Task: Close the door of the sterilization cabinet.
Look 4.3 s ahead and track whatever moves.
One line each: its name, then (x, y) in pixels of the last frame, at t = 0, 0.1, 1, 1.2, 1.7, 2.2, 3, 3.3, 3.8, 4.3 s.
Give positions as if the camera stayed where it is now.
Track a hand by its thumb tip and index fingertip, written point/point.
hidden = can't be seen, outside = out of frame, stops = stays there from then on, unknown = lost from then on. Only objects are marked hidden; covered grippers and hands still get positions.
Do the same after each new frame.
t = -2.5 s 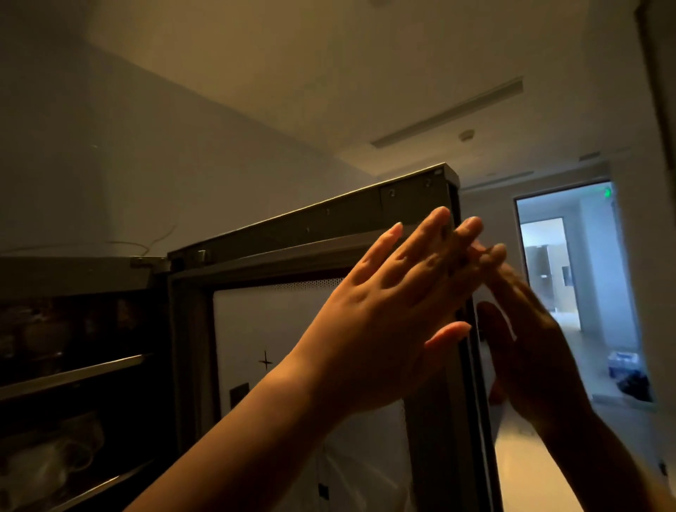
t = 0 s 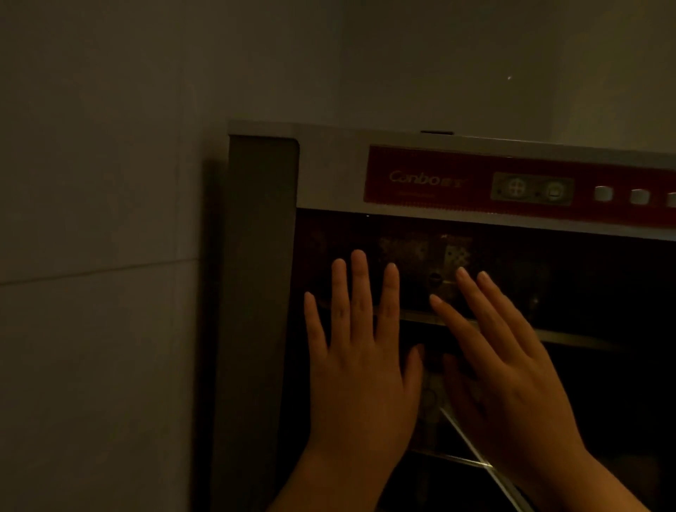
left hand: (417, 335)/(402, 259) (417, 331)/(402, 261) (454, 423)/(423, 348) (522, 509)/(490, 420) outside unknown

